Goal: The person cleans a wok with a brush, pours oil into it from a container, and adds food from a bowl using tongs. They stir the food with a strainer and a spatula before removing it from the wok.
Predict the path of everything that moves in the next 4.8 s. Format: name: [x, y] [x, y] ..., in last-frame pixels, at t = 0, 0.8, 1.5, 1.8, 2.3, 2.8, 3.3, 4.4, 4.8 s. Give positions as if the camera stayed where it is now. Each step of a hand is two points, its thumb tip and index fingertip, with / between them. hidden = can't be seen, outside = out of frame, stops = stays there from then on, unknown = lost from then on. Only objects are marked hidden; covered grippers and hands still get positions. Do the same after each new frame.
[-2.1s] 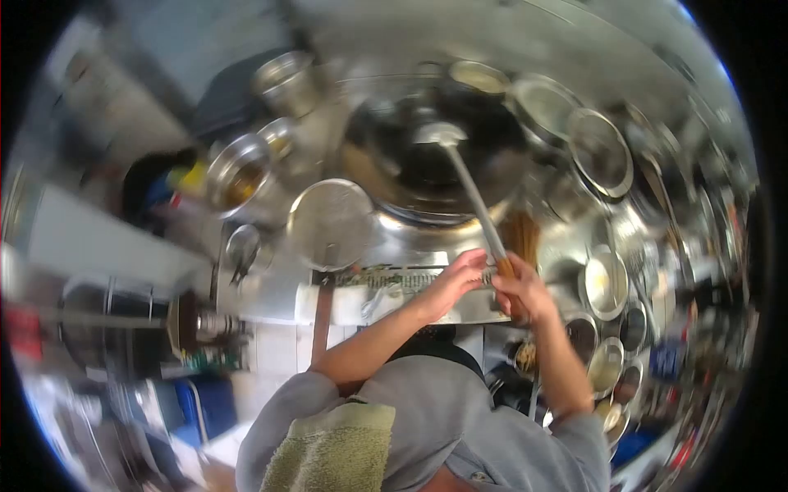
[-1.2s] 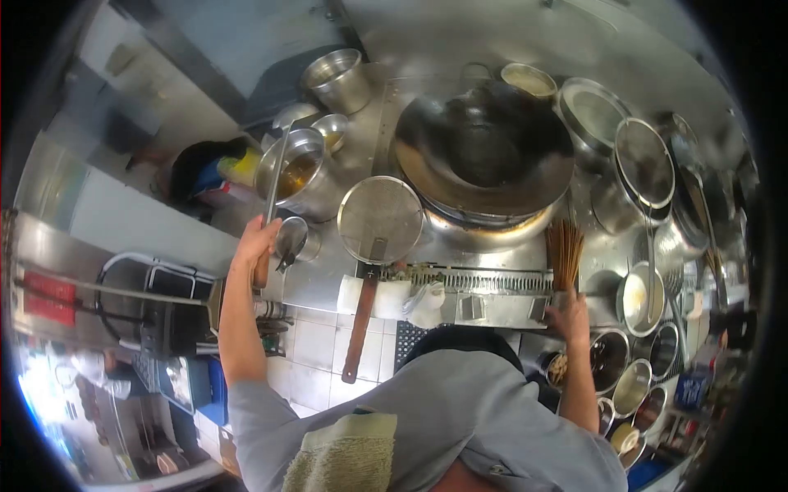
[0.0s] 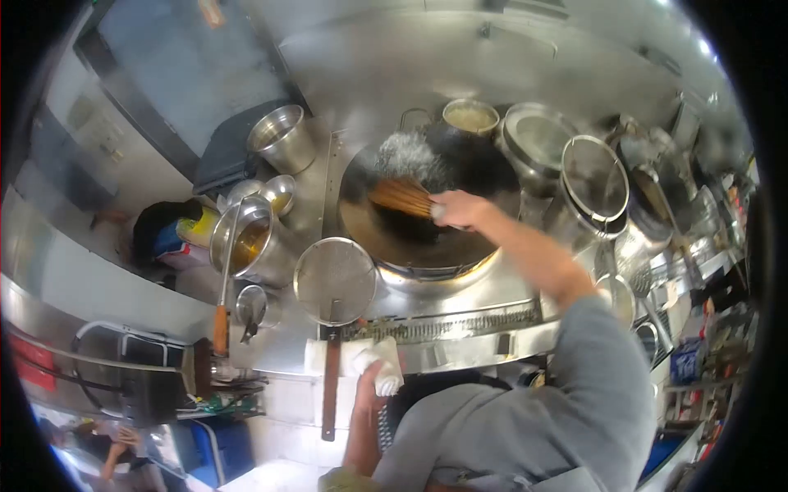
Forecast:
bamboo wok brush: [411, 200] [414, 202] [518, 280] [488, 157] [476, 189] [537, 277] [515, 3] [436, 150] [482, 119]
crumpled white cloth: [379, 371] [438, 275] [397, 313] [415, 340] [389, 336] [370, 317] [411, 289] [352, 378] [345, 404]
large black wok: [428, 199] [428, 199] [384, 181] [395, 178] [405, 178] [412, 175] [429, 201] stops
left hand: [377, 361]/[389, 349] [427, 255]/[431, 258] [382, 289]/[374, 275] [398, 311]/[384, 295] [391, 309]/[373, 290] [387, 299]/[373, 282] [414, 260]/[425, 262] [345, 355]/[383, 339] [331, 380]/[361, 376]
right hand: [440, 225]/[434, 204] [437, 226]/[433, 207] [530, 332]/[538, 300] [519, 239]/[526, 186] [509, 252]/[508, 214] [565, 293]/[560, 272] [507, 45]/[527, 35] [447, 181]/[453, 159] [492, 156]/[497, 137]

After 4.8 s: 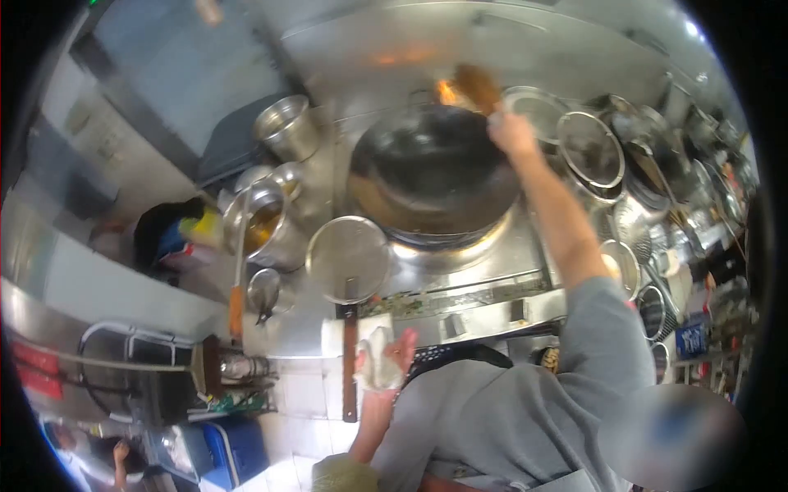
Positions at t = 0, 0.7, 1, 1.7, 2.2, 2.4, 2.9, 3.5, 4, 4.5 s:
bamboo wok brush: [483, 96] [428, 192] [461, 89] [430, 210] [440, 217] [507, 121] [473, 197] [540, 251] [528, 269] [528, 269]
crumpled white cloth: [379, 362] [397, 326] [372, 355] [346, 352] [356, 359] [344, 359] [365, 362] [360, 362] [420, 333] [371, 366]
mesh strainer with metal handle: [590, 149] [590, 149] [590, 149] [590, 149] [590, 149] [590, 149] [590, 149] [590, 149] [595, 145] [469, 56]
left hand: [356, 349]/[386, 343] [400, 327]/[396, 310] [356, 350]/[382, 325] [321, 348]/[349, 326] [339, 351]/[356, 335] [328, 350]/[344, 337] [357, 358]/[370, 348] [345, 349]/[370, 349] [406, 323]/[429, 308] [354, 358]/[375, 346]
right hand: [495, 128]/[497, 111] [466, 194]/[457, 177] [469, 125]/[476, 107] [474, 209]/[458, 192] [478, 226]/[464, 206] [522, 154]/[519, 138] [497, 213]/[493, 198] [544, 293]/[556, 277] [636, 225]/[630, 228] [536, 144]/[531, 127]

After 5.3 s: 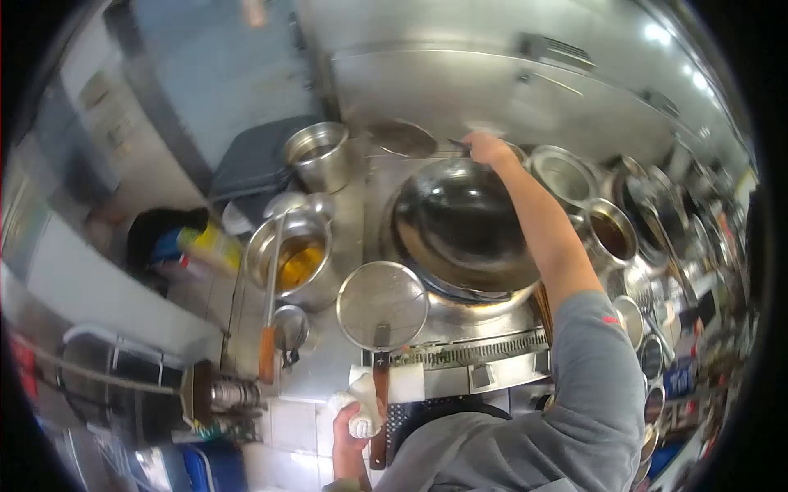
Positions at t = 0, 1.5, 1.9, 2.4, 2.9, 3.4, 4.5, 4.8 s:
crumpled white cloth: [359, 410] [582, 304] [597, 244] [596, 246] [591, 246] [592, 246] [606, 213] [563, 221]
mesh strainer with metal handle: [401, 138] [675, 276] [659, 267] [657, 265] [657, 267] [658, 265] [660, 222] [619, 191]
steel oil pot: [606, 236] [606, 236] [607, 238] [604, 237] [601, 237] [601, 239] [613, 206] [577, 199]
left hand: [351, 405]/[372, 395] [588, 297]/[589, 297] [605, 234]/[604, 245] [603, 238]/[601, 246] [597, 237]/[598, 245] [597, 237]/[598, 247] [609, 196]/[610, 208] [563, 197]/[567, 207]
right hand: [474, 153]/[468, 146] [642, 352]/[645, 347] [641, 361]/[640, 353] [647, 357]/[645, 350] [648, 356]/[646, 350] [651, 356]/[649, 350] [669, 336]/[666, 329] [660, 317]/[653, 304]

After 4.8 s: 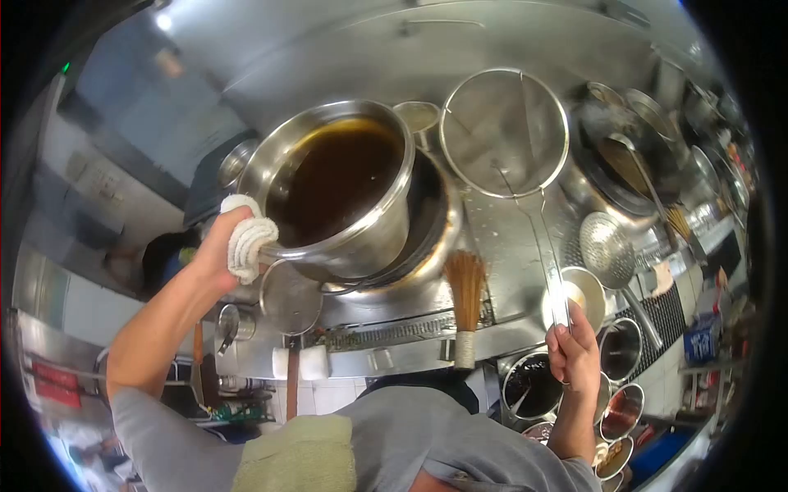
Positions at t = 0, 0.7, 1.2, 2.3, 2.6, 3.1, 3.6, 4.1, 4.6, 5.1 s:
crumpled white cloth: [249, 241] [191, 319] [202, 289] [201, 251] [204, 239] [209, 222] [227, 205] [252, 192] [270, 186] [280, 183]
mesh strainer with metal handle: [504, 133] [300, 222] [320, 215] [352, 209] [351, 212] [355, 215] [361, 220] [365, 231] stops
steel oil pot: [332, 187] [228, 276] [252, 260] [260, 244] [262, 241] [262, 234] [269, 229] [274, 228] [283, 225] [285, 225]
left hand: [255, 213]/[259, 222] [192, 302]/[195, 306] [205, 272]/[209, 278] [211, 239]/[213, 245] [216, 229]/[212, 233] [221, 215]/[211, 215] [235, 199]/[225, 194] [257, 187]/[251, 182] [276, 177]/[266, 169] [282, 175]/[272, 170]
right hand: [561, 326]/[559, 299] [415, 333]/[401, 312] [423, 324]/[406, 303] [440, 323]/[420, 304] [438, 326]/[416, 305] [440, 330]/[419, 308] [439, 332]/[423, 308] [436, 341]/[419, 319] [433, 342]/[415, 322] [430, 341]/[413, 319]

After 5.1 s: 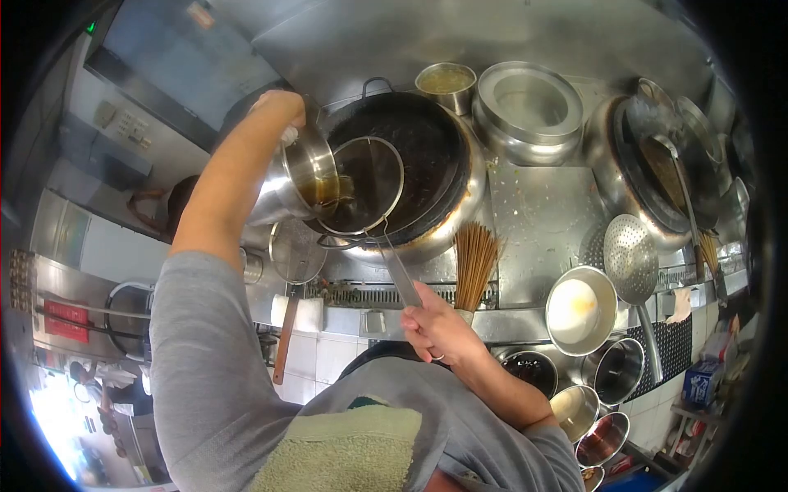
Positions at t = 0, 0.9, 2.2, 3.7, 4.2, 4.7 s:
crumpled white cloth: [289, 132] [270, 137] [533, 184] [264, 352] [329, 310] [334, 318]
mesh strainer with metal handle: [357, 186] [358, 183] [364, 179] [348, 102] [397, 40] [577, 154]
steel oil pot: [289, 173] [283, 176] [568, 177] [563, 188] stops
left hand: [292, 123]/[283, 118] [275, 130]/[268, 121] [538, 171]/[543, 182] [259, 346]/[263, 340] [336, 313]/[324, 293] [324, 303]/[308, 271]
right hand: [408, 315]/[397, 287] [404, 316]/[396, 287] [427, 340]/[425, 308] [331, 106]/[337, 106] [408, 146]/[415, 119] [558, 332]/[568, 306]

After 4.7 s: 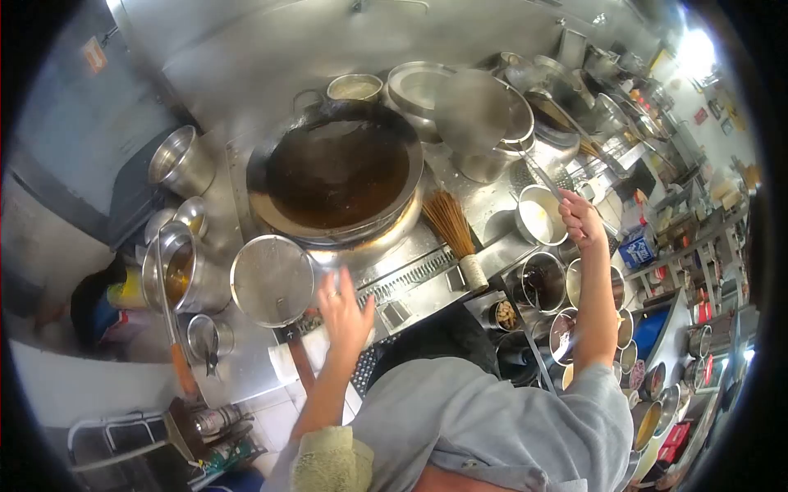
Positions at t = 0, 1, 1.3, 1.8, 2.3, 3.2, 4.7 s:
steel bowl of pale food pieces: hidden hidden hidden hidden hidden outside [493, 473]
left hand: [370, 299]/[343, 271] [395, 225]/[380, 231] [391, 242]/[379, 229] [372, 356]/[370, 348] [387, 352]/[385, 343] [459, 414]/[461, 411] [459, 434]/[464, 425]
right hand: [568, 200]/[558, 190] [454, 317]/[454, 322] [455, 293]/[451, 297] [463, 279]/[458, 281] [460, 287]/[455, 290] [485, 433]/[479, 435] [515, 446]/[511, 442]

